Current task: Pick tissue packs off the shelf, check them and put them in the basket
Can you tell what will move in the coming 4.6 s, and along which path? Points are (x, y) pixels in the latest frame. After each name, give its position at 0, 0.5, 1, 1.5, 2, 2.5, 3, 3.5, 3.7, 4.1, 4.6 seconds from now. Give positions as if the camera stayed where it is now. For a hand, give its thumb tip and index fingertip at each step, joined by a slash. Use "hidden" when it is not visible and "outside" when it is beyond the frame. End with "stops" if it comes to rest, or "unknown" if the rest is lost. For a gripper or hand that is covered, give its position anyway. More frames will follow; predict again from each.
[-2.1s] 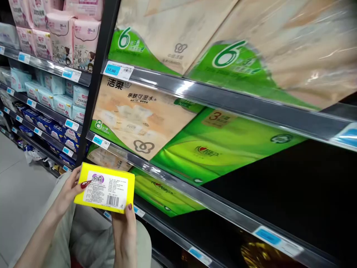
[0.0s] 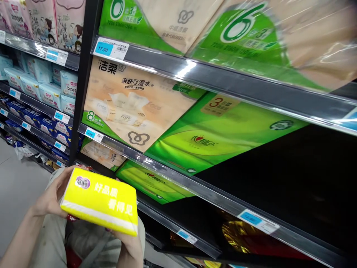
yellow tissue pack: (100, 201) (102, 210) (101, 192) (99, 187) (83, 214) (96, 185) (100, 184) (102, 188) (102, 193) (98, 193) (106, 194)
left hand: (73, 215)/(80, 169) (74, 220)/(79, 179) (84, 184)/(84, 168) (80, 176)/(82, 172) unknown

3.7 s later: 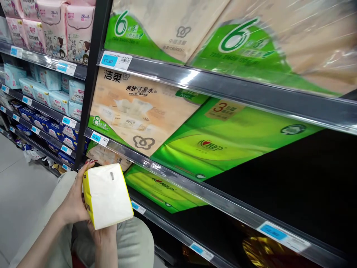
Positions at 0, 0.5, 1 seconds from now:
left hand: (102, 213)/(90, 164) (92, 202)/(94, 172) (97, 219)/(90, 165)
right hand: (114, 190)/(96, 186) (130, 223)/(125, 182) (132, 204)/(126, 192)

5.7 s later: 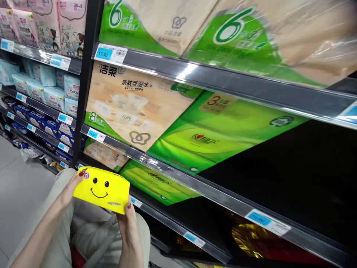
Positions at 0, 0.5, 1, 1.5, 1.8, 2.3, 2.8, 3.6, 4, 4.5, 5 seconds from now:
yellow tissue pack: (102, 190) (105, 188) (103, 193) (109, 200) (103, 211) (101, 190) (101, 189) (106, 191) (108, 191) (112, 224) (111, 199)
left hand: (86, 171)/(89, 172) (80, 176)/(91, 168) (82, 170)/(87, 168) (81, 176)/(92, 169) (79, 183)/(92, 173) (84, 183)/(86, 177) (85, 179)/(87, 175) (86, 177)/(91, 176) (87, 181)/(93, 172) (77, 238)/(93, 186) (85, 208)/(92, 177)

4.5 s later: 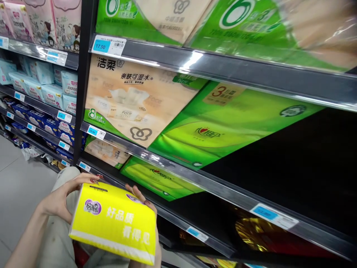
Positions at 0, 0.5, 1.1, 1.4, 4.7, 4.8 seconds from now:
yellow tissue pack: (114, 222) (112, 196) (108, 189) (107, 189) hidden hidden
left hand: (78, 236)/(93, 184) (85, 206)/(92, 175) (90, 180)/(89, 179) (89, 181)/(88, 179) unknown

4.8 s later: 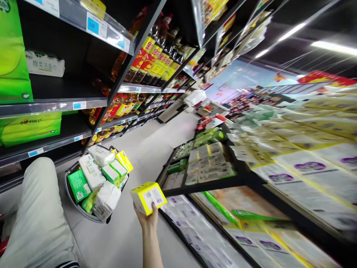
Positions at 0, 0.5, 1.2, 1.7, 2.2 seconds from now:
yellow tissue pack: (148, 197) (108, 174) (81, 183) (80, 184) (79, 185)
right hand: (151, 198)/(146, 193) (107, 180)/(118, 167) (80, 190)/(87, 176) (84, 194)/(88, 178) (79, 196)/(87, 176)

